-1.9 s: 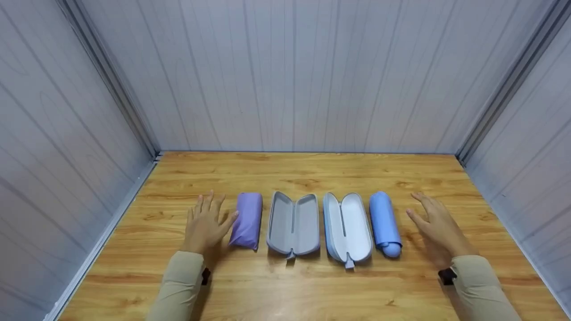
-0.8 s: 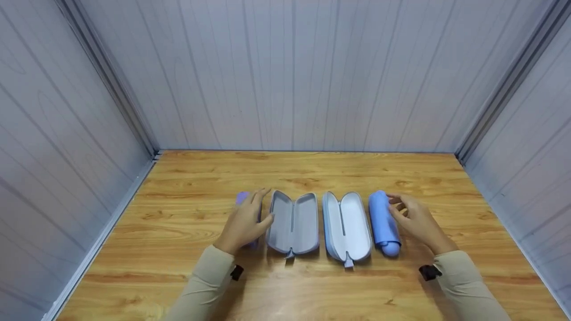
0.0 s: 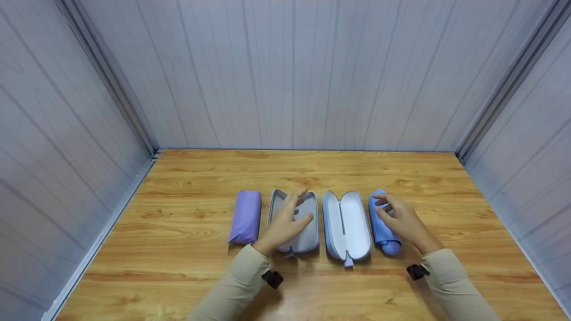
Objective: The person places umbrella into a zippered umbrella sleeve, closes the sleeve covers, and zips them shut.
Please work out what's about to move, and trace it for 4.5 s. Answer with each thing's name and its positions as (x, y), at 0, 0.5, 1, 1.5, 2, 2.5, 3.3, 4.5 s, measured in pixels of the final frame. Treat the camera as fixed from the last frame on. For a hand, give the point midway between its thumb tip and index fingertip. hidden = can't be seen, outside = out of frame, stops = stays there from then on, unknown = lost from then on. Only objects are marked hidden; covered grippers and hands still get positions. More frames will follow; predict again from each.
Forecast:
left hand: (307, 200) (325, 201) (335, 209) stops
right hand: (371, 201) (363, 204) (360, 210) (363, 213) (363, 213) (363, 213) (368, 208) (382, 205)

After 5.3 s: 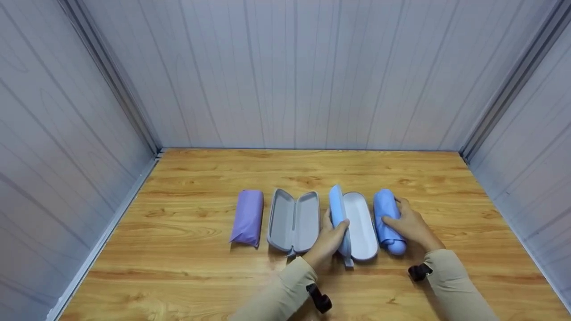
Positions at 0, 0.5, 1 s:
folded blue umbrella: (389, 222) (390, 214) (370, 216)
right hand: (387, 204) (387, 196) (365, 197)

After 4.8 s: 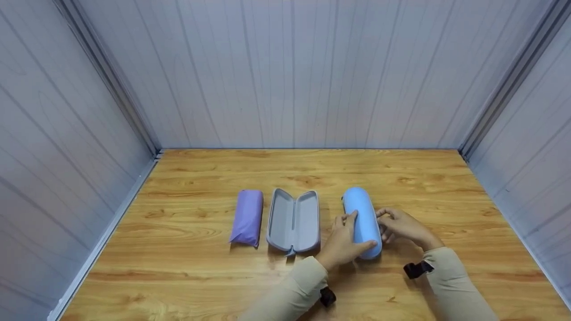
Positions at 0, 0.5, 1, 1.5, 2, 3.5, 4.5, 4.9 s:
left hand: (363, 223) (364, 223) (364, 223) (364, 223) (362, 223) (345, 193) (338, 192) (336, 191)

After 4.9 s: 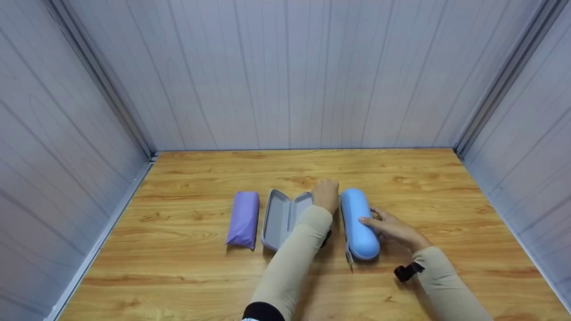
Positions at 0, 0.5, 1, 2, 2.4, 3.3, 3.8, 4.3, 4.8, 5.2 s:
left hand: (332, 191) (332, 189) (332, 187) (334, 187) (334, 187) (335, 199) (342, 209) (352, 209) stops

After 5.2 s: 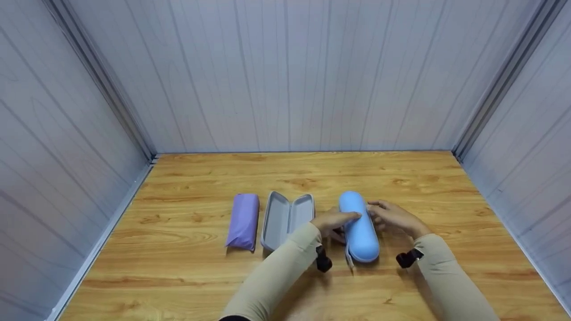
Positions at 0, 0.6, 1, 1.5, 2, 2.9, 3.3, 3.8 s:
right hand: (365, 203) (360, 193) (352, 193) (340, 187) (336, 189) (336, 188) (342, 186) (346, 185)

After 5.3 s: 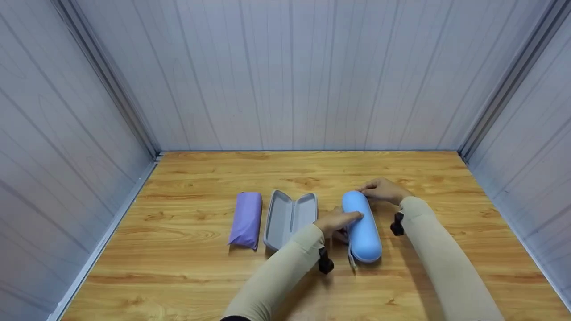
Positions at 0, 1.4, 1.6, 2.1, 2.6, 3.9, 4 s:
right hand: (356, 191) (360, 196) (363, 198) (363, 198) (362, 197) (366, 202) (366, 202)

